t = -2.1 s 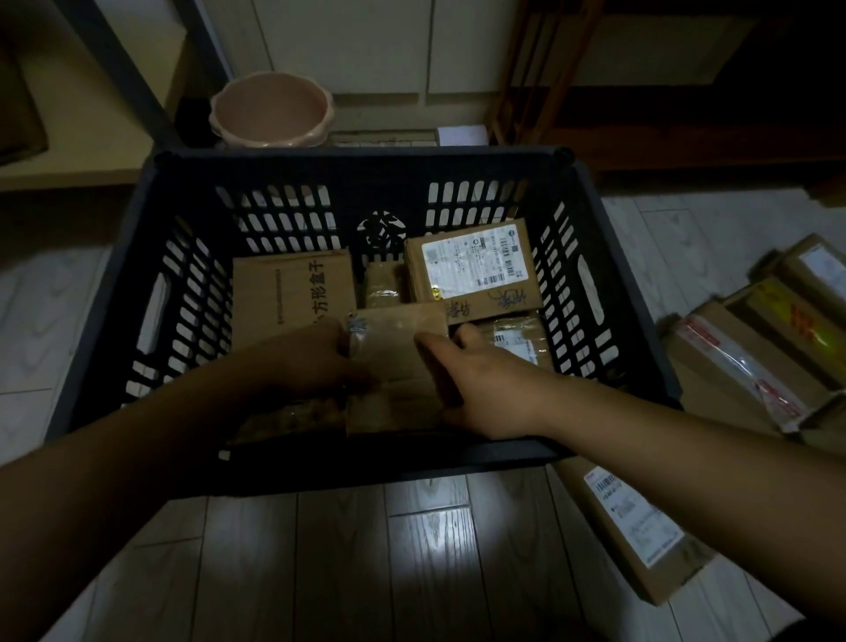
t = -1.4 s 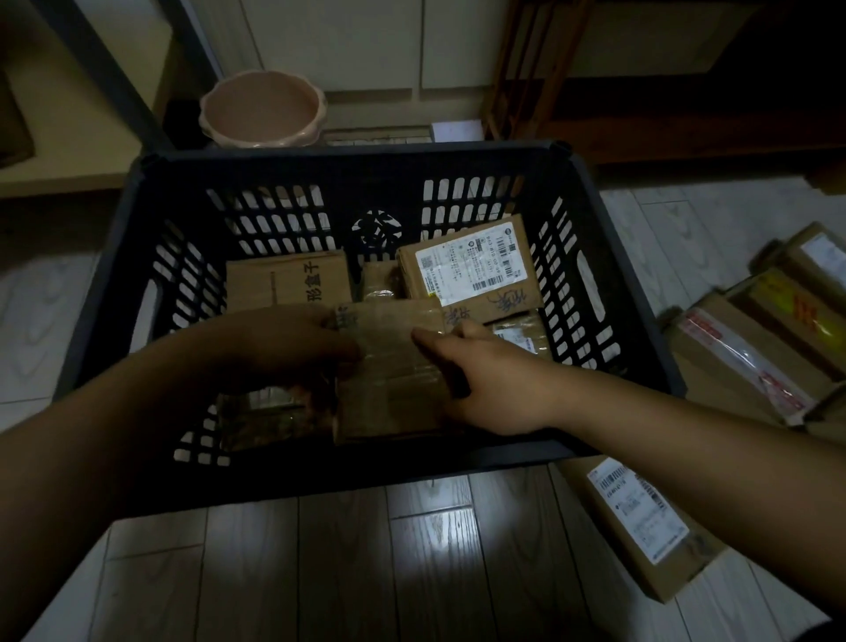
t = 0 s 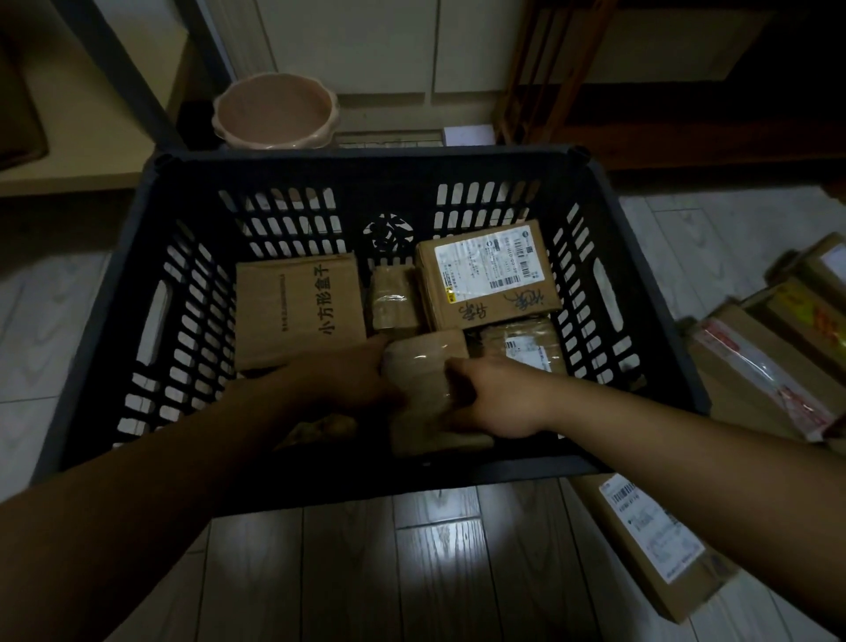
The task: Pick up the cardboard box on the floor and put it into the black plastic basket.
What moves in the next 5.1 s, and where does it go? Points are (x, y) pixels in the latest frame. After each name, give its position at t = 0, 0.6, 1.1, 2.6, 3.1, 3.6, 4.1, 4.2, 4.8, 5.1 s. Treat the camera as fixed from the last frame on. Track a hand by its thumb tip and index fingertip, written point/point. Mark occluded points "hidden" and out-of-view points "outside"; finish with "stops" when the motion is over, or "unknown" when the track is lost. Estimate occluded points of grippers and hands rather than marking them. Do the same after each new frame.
labeled cardboard box with handwriting: (488, 274) (488, 274) (485, 258) (496, 245) stops
left hand: (412, 398)/(413, 360) (408, 404)/(399, 339) (457, 314)/(435, 246) unknown
right hand: (438, 424)/(445, 383) (456, 416)/(453, 370) (506, 325)/(505, 261) unknown

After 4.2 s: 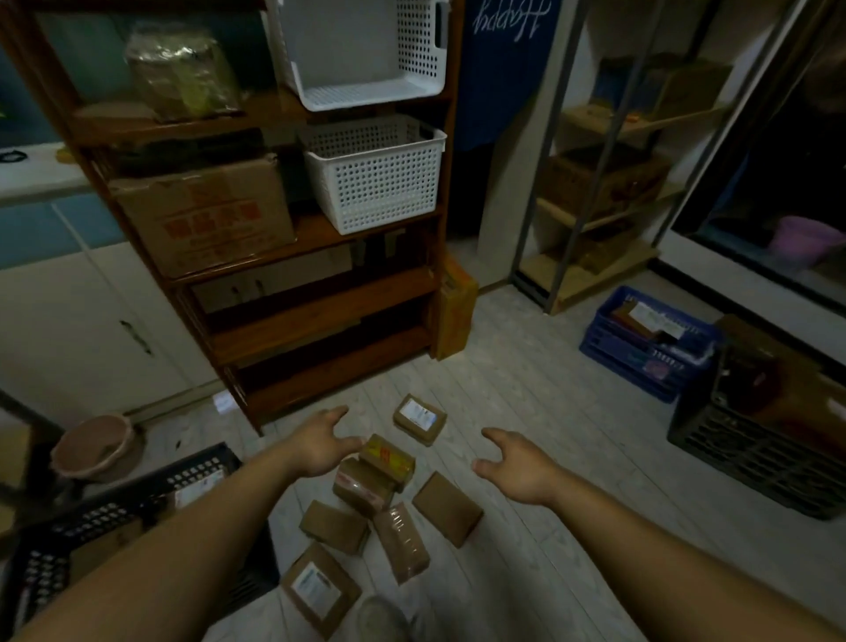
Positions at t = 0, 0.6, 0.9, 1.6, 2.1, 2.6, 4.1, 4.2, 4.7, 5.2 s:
cardboard box with yellow and red tape: (386, 461) (386, 461) (386, 461) (385, 455) (378, 424) (365, 371) outside outside (16, 504) (149, 547)
left hand: (365, 434)/(345, 402) (364, 441)/(345, 434) (379, 453)/(366, 444) (373, 429)/(366, 437) (368, 433)/(353, 425) (349, 384)/(330, 371) outside outside outside (117, 571)/(110, 547)
right hand: (470, 459)/(485, 424) (430, 425)/(435, 414) (401, 452)/(410, 441) (398, 445)/(404, 446) (398, 433)/(404, 410) (390, 375)/(395, 345) outside outside (38, 511)/(58, 465) (163, 552)/(169, 514)

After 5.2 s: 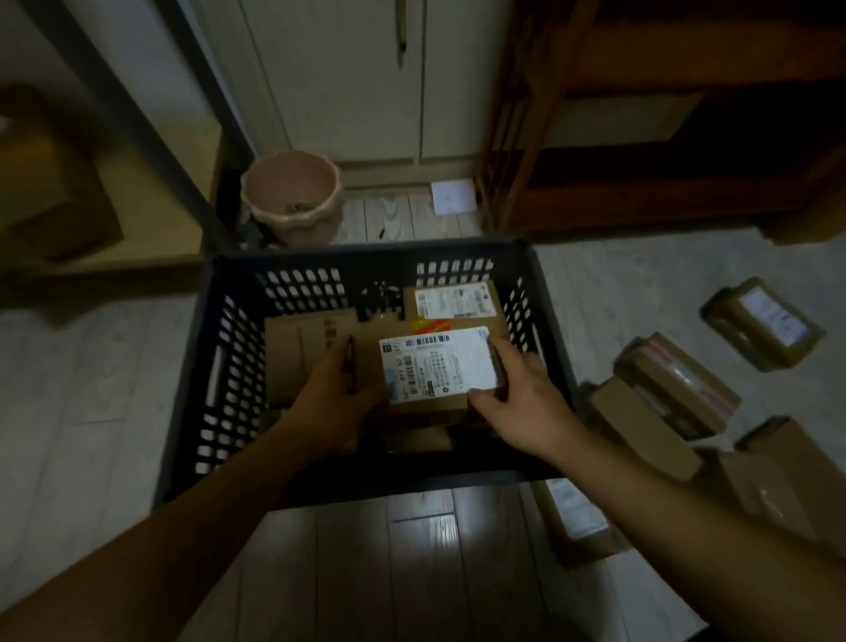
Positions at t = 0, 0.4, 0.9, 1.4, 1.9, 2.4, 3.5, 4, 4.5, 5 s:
cardboard box with yellow and red tape: (431, 365) (438, 378) (467, 376) (473, 377) (482, 383) stops
plain cardboard box with clear tape: (756, 492) (756, 492) (756, 492) (756, 492) (756, 492) (756, 492) (756, 492) (756, 492) (756, 492) (791, 506)
left hand: (389, 388)/(372, 338) (408, 405)/(381, 335) (435, 431)/(431, 353) (456, 417)/(423, 356) unknown
right hand: (471, 387)/(483, 320) (470, 401)/(472, 352) (494, 412)/(494, 361) (500, 416)/(499, 363) unknown

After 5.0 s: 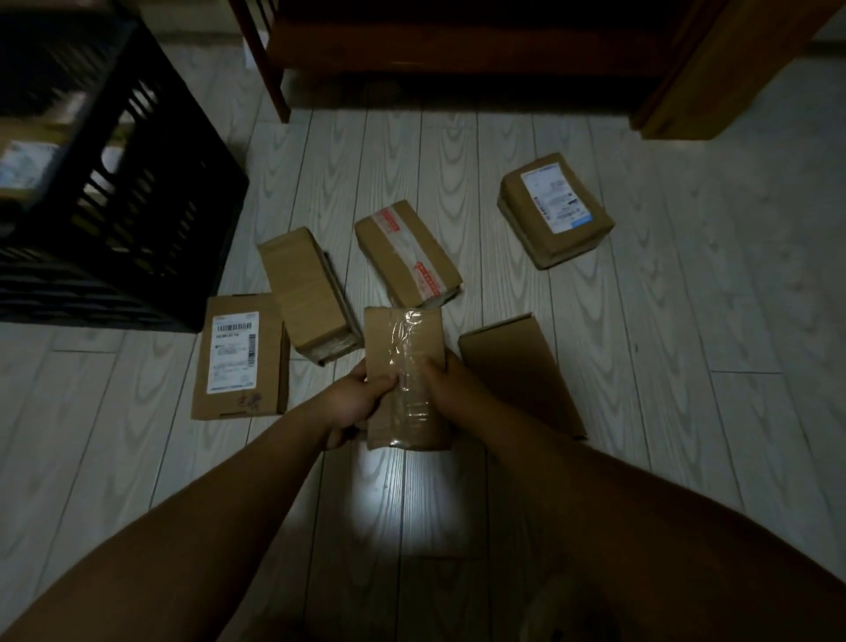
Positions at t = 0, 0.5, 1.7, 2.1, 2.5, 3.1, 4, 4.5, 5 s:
plain cardboard box with clear tape: (406, 377) hidden hidden hidden hidden hidden outside outside outside

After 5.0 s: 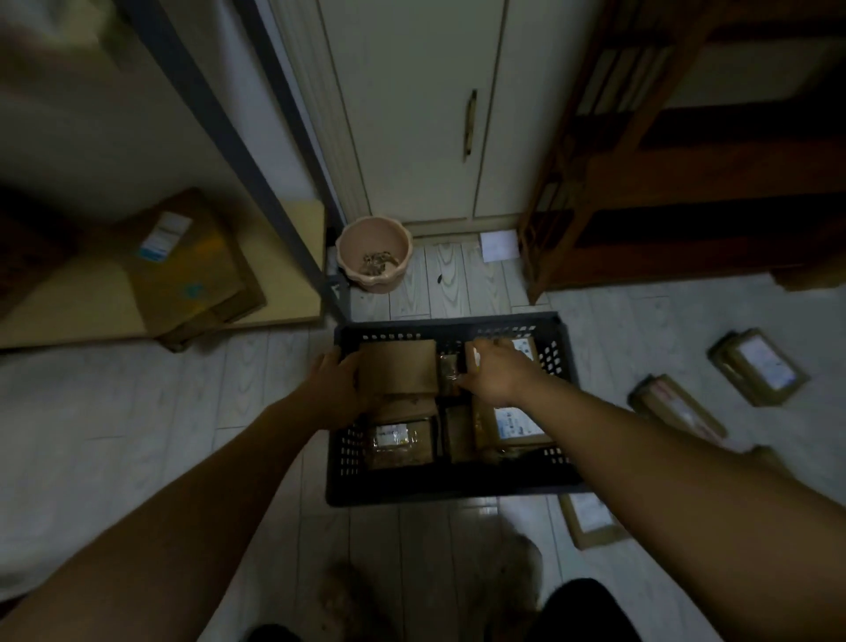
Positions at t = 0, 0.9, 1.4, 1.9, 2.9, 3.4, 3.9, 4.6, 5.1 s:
cardboard box with white and blue label: (759, 365) (759, 365) (759, 365) (759, 365) (759, 365) (759, 365) (745, 366) outside outside

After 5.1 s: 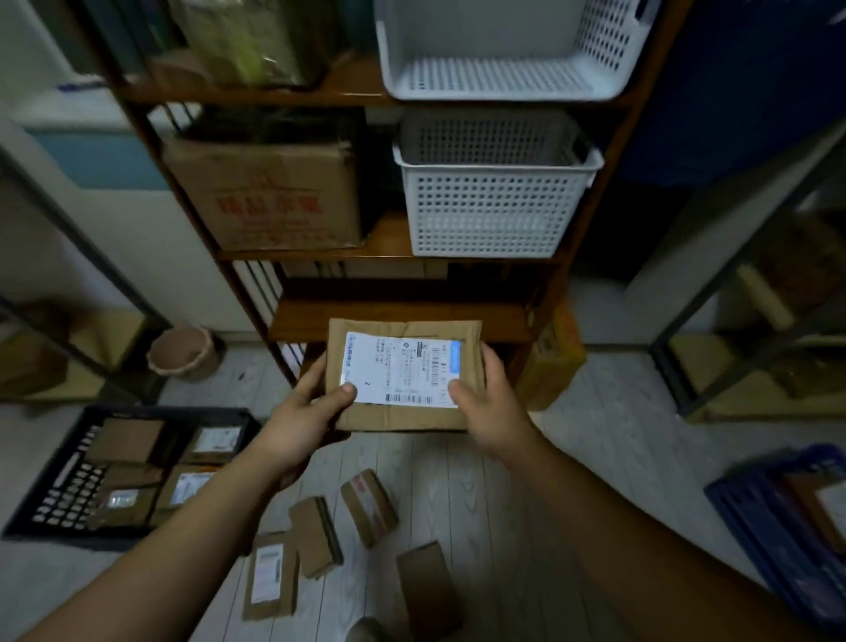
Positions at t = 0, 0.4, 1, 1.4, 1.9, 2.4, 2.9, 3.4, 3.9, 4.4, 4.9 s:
cardboard box with white and blue label: (403, 373) (244, 406) outside outside outside (2, 451) (105, 479) (119, 493) (118, 491) (116, 502) (122, 504)
left hand: (353, 383)/(339, 346) (138, 445)/(116, 400) outside outside outside outside (62, 503)/(81, 468) (93, 504)/(109, 476) (82, 510)/(105, 481) (75, 525)/(110, 487) (84, 523)/(116, 491)
right hand: (450, 381)/(466, 338) (280, 459)/(346, 338) outside outside outside outside/(11, 426) (90, 508)/(115, 470) (105, 523)/(126, 484) (108, 519)/(123, 481) (102, 520)/(120, 496) (110, 524)/(129, 498)

